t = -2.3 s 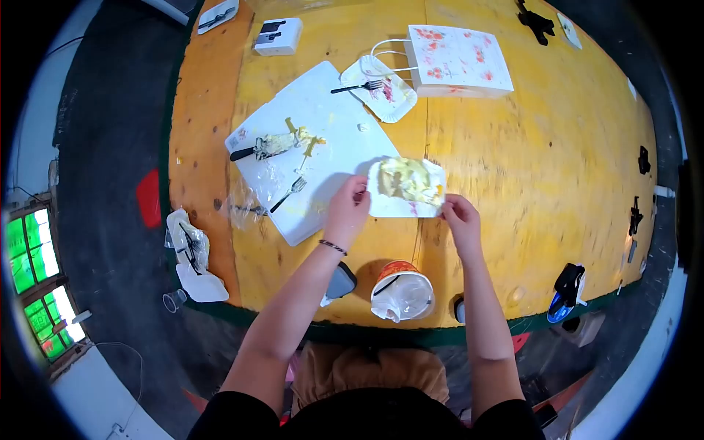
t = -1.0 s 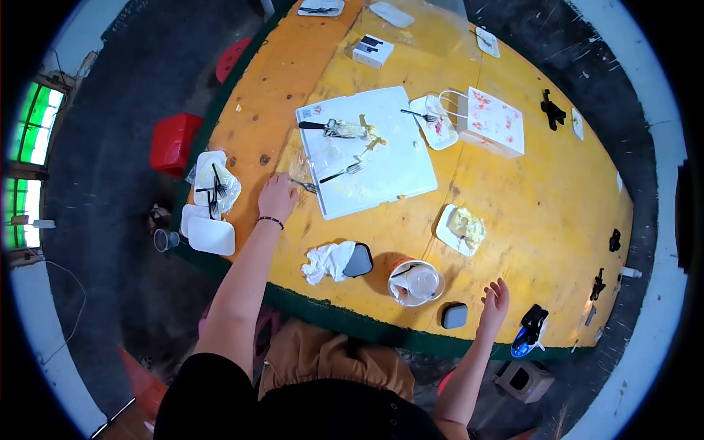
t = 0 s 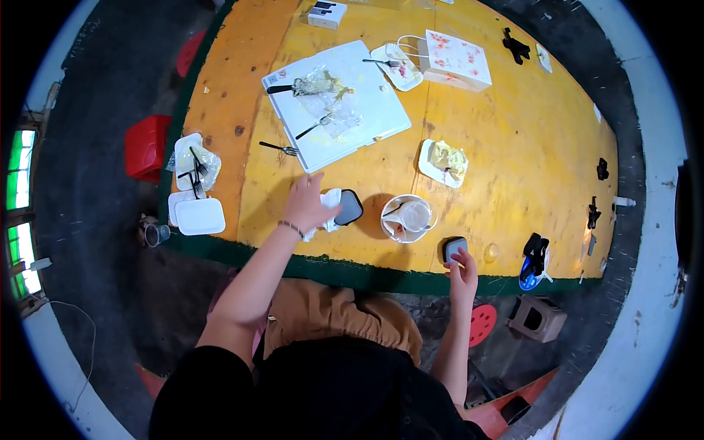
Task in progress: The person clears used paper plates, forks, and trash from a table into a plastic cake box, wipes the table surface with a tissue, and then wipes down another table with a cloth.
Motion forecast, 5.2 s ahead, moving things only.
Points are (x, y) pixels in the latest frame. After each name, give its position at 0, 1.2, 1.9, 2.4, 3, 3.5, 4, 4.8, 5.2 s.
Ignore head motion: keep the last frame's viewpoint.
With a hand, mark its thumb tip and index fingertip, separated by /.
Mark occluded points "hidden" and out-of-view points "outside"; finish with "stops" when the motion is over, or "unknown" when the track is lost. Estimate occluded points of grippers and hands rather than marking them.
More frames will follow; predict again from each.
large crumpled white tissue: (326, 209) (314, 95) stops
grey square case: (348, 207) (345, 207) (322, 220) (308, 222) stops
red paper bowl with plastic cup inside: (406, 218) (406, 218) (407, 215) (410, 179) (374, 91) (371, 96) stops
white paper plate with pink smear: (200, 217) (200, 217) (200, 217) (200, 217) (200, 217) (200, 215) (214, 221) (252, 215) (253, 187)
left hand: (335, 202)/(321, 174) (347, 211)/(333, 182) (333, 235)/(308, 212) (317, 237)/(292, 217) (270, 242)/(255, 229) (194, 232)/(174, 230) (192, 237)/(183, 230) (189, 226)/(188, 226) (172, 177)/(166, 178)
right hand: (454, 262)/(460, 249) (415, 252)/(413, 247) (417, 233)/(412, 231) (424, 199)/(418, 201) (393, 99)/(389, 106) (326, 167)/(324, 168) (226, 213)/(227, 206) (266, 223)/(262, 215) (264, 201)/(265, 175)

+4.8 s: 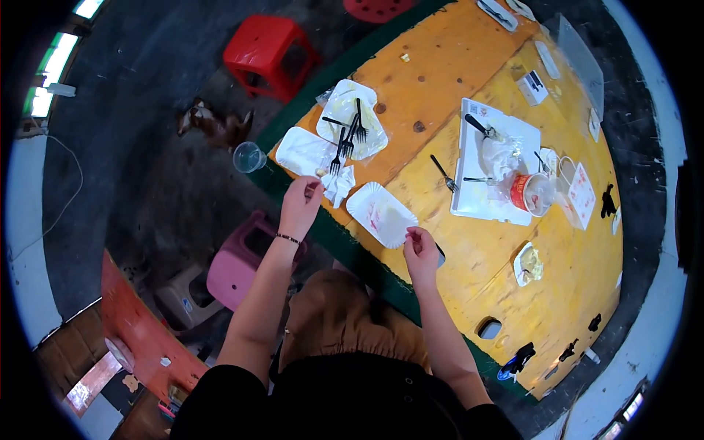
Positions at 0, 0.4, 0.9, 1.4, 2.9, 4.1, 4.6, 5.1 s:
white paper plate with pink smear: (382, 214) (407, 193) (360, 127) (396, 130) (492, 159) (492, 159) (492, 159) hidden
dirty paper plates with black forks: (352, 121) (352, 121) (344, 103) (371, 119) (481, 137) (481, 137) (481, 137) hidden
white paper plate: (305, 153) (305, 153) (305, 153) (305, 153) (305, 153) (317, 150) (398, 170) (503, 158)
small crumpled white tissue: (338, 185) (338, 185) (338, 185) (338, 185) (338, 185) (359, 189) (400, 177) (496, 156)
left hand: (321, 188)/(317, 185) (329, 117)/(314, 109) (325, 116)/(319, 110) (361, 125)/(361, 115) (467, 140)/(455, 154) (305, 169)/(307, 172) (367, 179)/(368, 182) (490, 145)/(485, 147)
right hand: (409, 241)/(410, 232) (429, 226)/(444, 203) (375, 153)/(389, 143) (419, 166)/(433, 153) (496, 198)/(492, 199) (368, 196)/(372, 187) (418, 203)/(433, 180) (504, 277)/(514, 266)

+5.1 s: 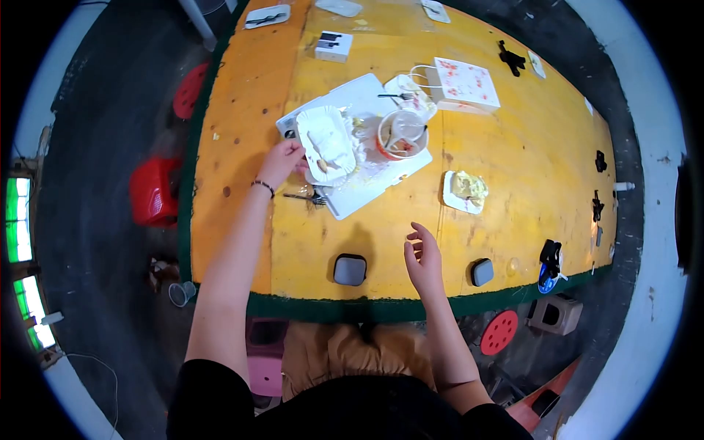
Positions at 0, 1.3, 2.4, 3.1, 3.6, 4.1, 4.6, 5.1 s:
floral paper gift bag: (464, 85) (466, 83) (510, 204) (515, 269) (563, 229) (558, 214) stops
left hand: (304, 148)/(305, 152) (272, 224)/(277, 234) (308, 264)/(298, 279) (314, 263)/(316, 277) (420, 293)/(421, 303) (427, 323)/(430, 323) (442, 319)/(446, 320) (443, 323)/(448, 325)
right hand: (408, 244)/(413, 225) (445, 95)/(462, 81) (555, 245)/(544, 241) (545, 312)/(537, 307) (575, 253)/(572, 252) (578, 232)/(571, 229) (613, 308)/(611, 311) (611, 412)/(608, 407)

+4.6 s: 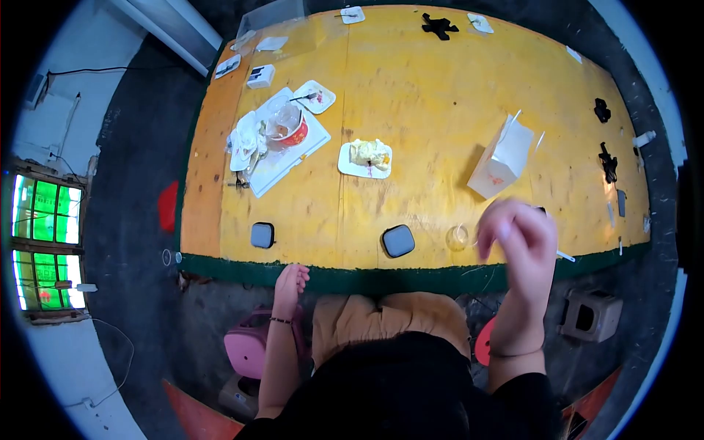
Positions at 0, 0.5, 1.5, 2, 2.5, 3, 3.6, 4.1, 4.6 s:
white paper plate: (243, 143) (243, 143) (243, 143) (243, 143) (243, 143) (243, 143) (243, 143) (236, 137) (233, 129)
black plastic fork: (239, 184) (239, 184) (239, 184) (239, 184) (238, 186) (250, 164) (263, 156) stops
left hand: (294, 265)/(305, 270) (294, 269)/(307, 276) (257, 270)/(262, 270) (221, 203)/(216, 190) (229, 191)/(232, 187) (247, 176)/(246, 172) (233, 166)/(233, 167) (228, 154)/(229, 156) (225, 144)/(223, 141)
right hand: (490, 227)/(488, 234) outside (256, 252)/(273, 269) (254, 240)/(255, 246) (258, 246)/(259, 252) (246, 234)/(249, 241) (242, 219)/(244, 226) (266, 168)/(269, 166) (332, 101)/(335, 97)

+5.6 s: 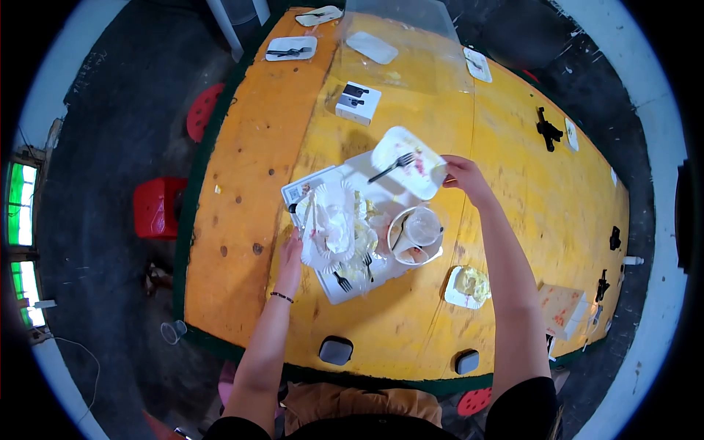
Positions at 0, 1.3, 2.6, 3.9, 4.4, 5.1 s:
red-stained paper plate with fork: (408, 163) (373, 183) stops
clear plastic cake box cover: (401, 49) (382, 34) (391, 42) (589, 234) outside outside
clear plastic box lid: (401, 15) (384, 10) (392, 18) hidden outside outside
left hand: (300, 236)/(306, 225) (284, 240)/(288, 225) (283, 241)/(291, 226) (246, 333)/(274, 299) outside/(296, 430) outside
right hand: (446, 166)/(436, 161) (377, 47)/(370, 35) (376, 66)/(370, 62) unknown

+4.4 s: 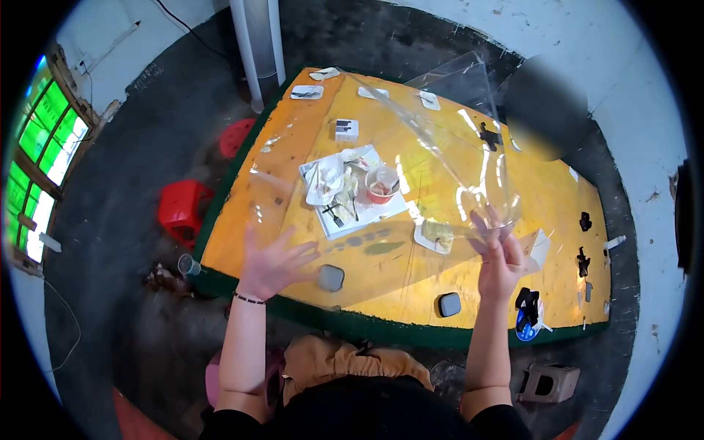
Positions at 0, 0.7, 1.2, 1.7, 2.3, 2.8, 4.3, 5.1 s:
clear plastic cake box cover: (368, 203) (328, 299) (284, 225) (287, 178) (250, 147) (241, 154) (328, 148) (331, 141)
clear plastic box lid: (462, 143) (378, 338) (332, 314) (407, 289) (460, 284) (471, 215) hidden hidden
left hand: (243, 226)/(301, 226) (227, 338)/(255, 309) (190, 249)/(216, 234) (209, 180)/(234, 179) (186, 183)/(206, 172) (179, 201)/(187, 191) (242, 151)/(280, 171) (289, 172)/(276, 159)
right hand: (492, 238)/(493, 221) (436, 328)/(440, 310) (449, 304)/(454, 285) (479, 333)/(492, 316) (519, 298)/(528, 286) (516, 213)/(510, 214) (429, 147)/(433, 138) (365, 107)/(376, 108)

